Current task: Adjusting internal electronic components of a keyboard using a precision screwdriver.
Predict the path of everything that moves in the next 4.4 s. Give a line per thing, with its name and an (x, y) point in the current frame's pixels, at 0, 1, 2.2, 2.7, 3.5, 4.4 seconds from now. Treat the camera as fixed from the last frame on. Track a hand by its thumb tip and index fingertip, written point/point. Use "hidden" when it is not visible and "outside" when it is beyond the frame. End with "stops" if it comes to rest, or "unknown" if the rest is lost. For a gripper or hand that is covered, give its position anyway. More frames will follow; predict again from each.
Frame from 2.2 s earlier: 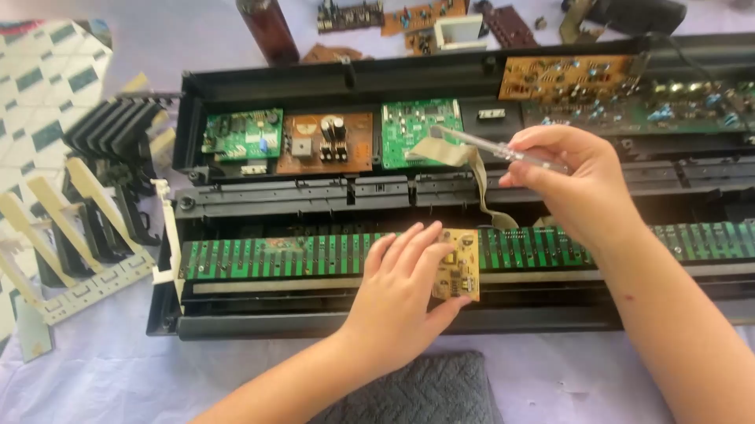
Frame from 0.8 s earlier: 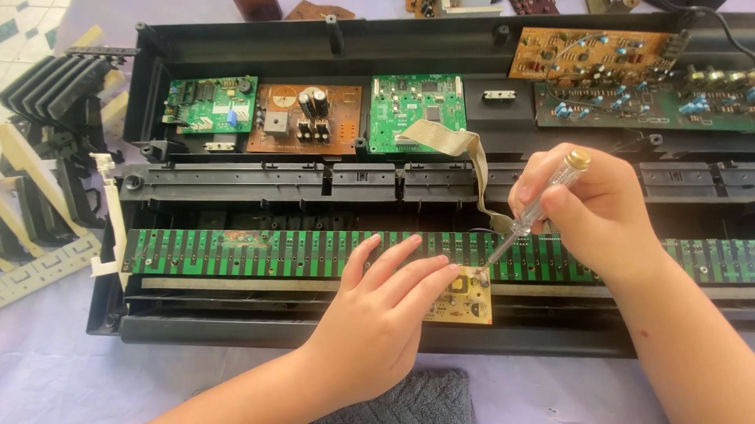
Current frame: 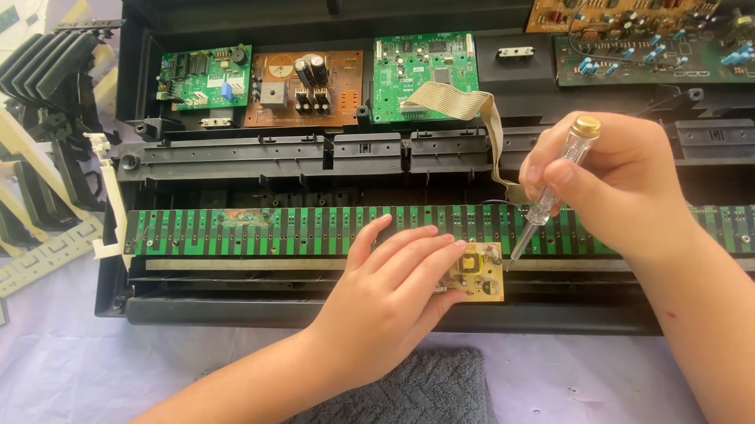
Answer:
clear-handled screwdriver with gold cap: (550, 192) (533, 209) (524, 201) (527, 216) (530, 213) (534, 214)
right hand: (548, 166)/(535, 179) (528, 200)/(519, 215) (534, 185)/(507, 207) (546, 213)/(504, 221) (527, 207)/(521, 221) (526, 212)/(525, 222)

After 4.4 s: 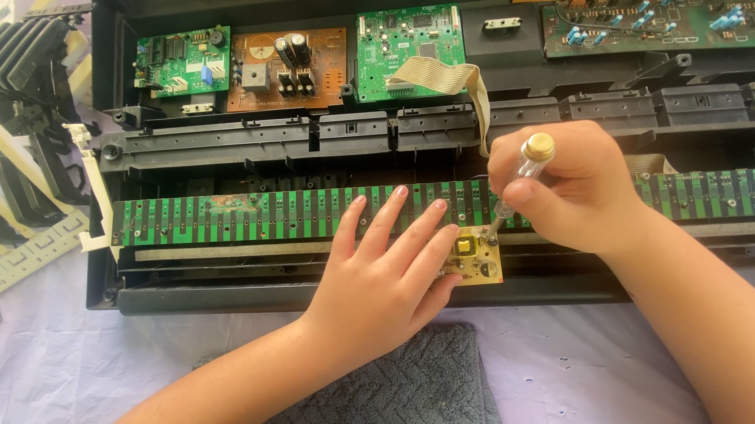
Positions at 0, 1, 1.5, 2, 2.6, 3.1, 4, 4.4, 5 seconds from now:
clear-handled screwdriver with gold cap: (517, 186) (505, 205) (509, 206) (510, 204) (510, 200) (519, 183) (552, 153) (567, 157) (551, 163)
right hand: (508, 184)/(510, 195) (456, 220)/(495, 217) (463, 215)/(490, 216) (464, 209)/(491, 216) (465, 205)/(503, 221) (476, 192)/(494, 198) (514, 153)/(513, 175) (523, 157)/(535, 180) (505, 164)/(508, 186)

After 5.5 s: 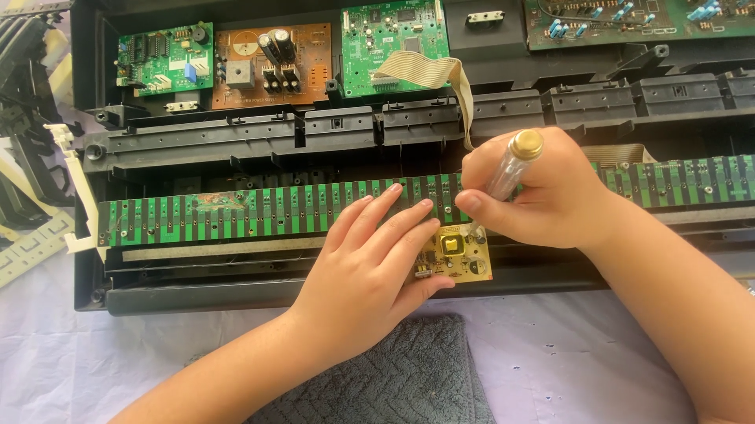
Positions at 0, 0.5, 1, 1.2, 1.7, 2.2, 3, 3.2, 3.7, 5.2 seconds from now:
clear-handled screwdriver with gold cap: (505, 183) (492, 188) (490, 183) (486, 179) (481, 178) (480, 177) (487, 167) (484, 179) (497, 176) (481, 179)
left hand: (452, 282)/(433, 228) (453, 278)/(432, 231) (449, 279)/(426, 224) (447, 278)/(431, 225) (447, 275)/(430, 225) (446, 273)/(432, 224) (448, 273)/(440, 225) stops
right hand: (462, 193)/(476, 202) (453, 194)/(476, 207) (451, 194)/(466, 205) (450, 192)/(470, 201) (447, 193)/(464, 200) (445, 193)/(467, 202) (450, 182)/(472, 193) (446, 193)/(472, 203) (456, 186)/(474, 200) (445, 197)/(465, 204)

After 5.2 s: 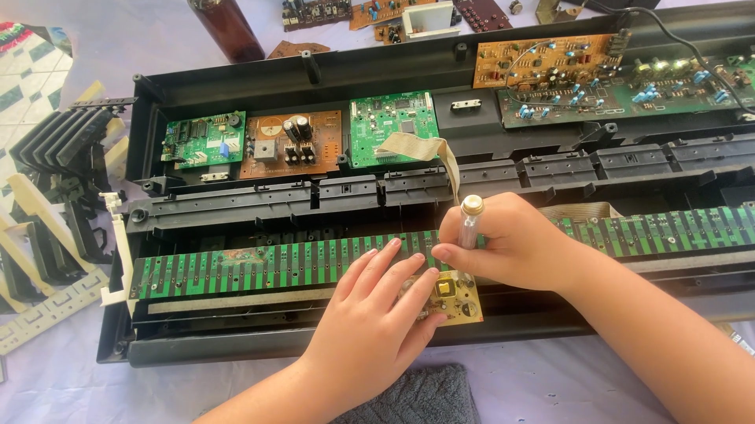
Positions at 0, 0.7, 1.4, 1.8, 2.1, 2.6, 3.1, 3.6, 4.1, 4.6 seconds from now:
clear-handled screwdriver with gold cap: (467, 236) (469, 238) (456, 248) (457, 250) (458, 248) (460, 251) (462, 245) (463, 242) (461, 254) (462, 254)
right hand: (437, 251)/(455, 257) (437, 251)/(453, 257) (431, 271)/(476, 271) (431, 276)/(457, 280) (434, 266)/(462, 274) (431, 277)/(457, 274) (430, 266)/(449, 267) (431, 258)/(455, 264) (431, 273)/(457, 277) (430, 268)/(475, 270)

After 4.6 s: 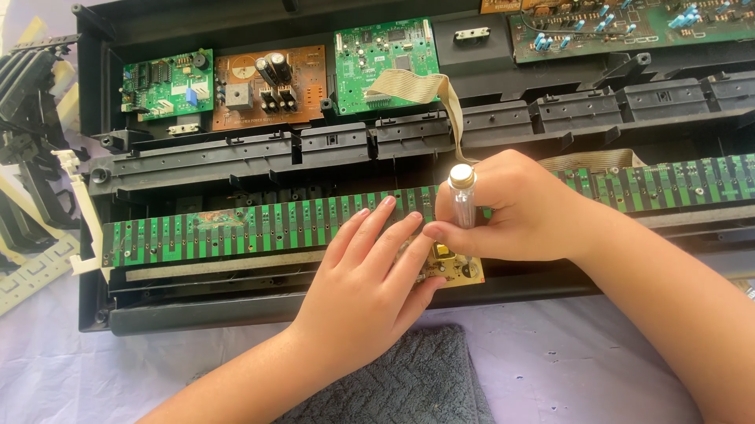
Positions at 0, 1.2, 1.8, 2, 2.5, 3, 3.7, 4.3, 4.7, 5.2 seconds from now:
left hand: (442, 277)/(429, 240) (441, 277)/(431, 238) (442, 276)/(430, 241) (442, 276)/(431, 239) (446, 283)/(431, 237) (449, 286)/(431, 236) (415, 263)/(429, 229) stops
right hand: (428, 229)/(479, 231) (432, 247)/(454, 237) (429, 239)/(474, 242) (430, 249)/(474, 248) (431, 250)/(453, 246) (431, 251)/(445, 250) (431, 258)/(448, 257) (431, 254)/(444, 249) (433, 254)/(442, 250) (430, 246)/(445, 244)

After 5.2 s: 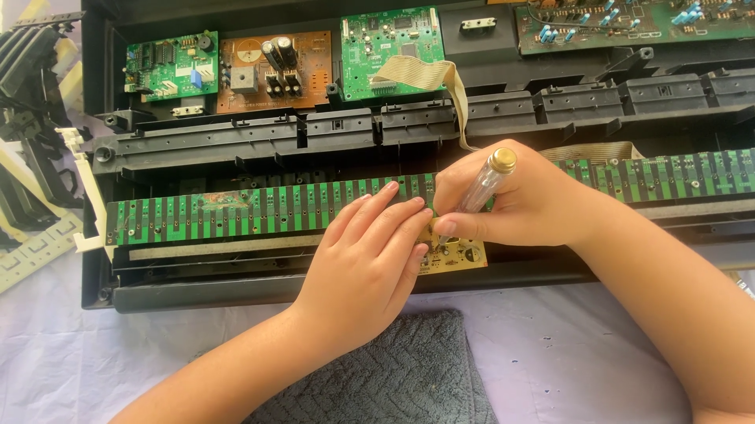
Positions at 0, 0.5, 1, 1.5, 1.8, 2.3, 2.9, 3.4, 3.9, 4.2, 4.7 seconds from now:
left hand: (421, 247)/(427, 216) (423, 268)/(428, 217) (431, 269)/(429, 217) (435, 265)/(428, 216) stops

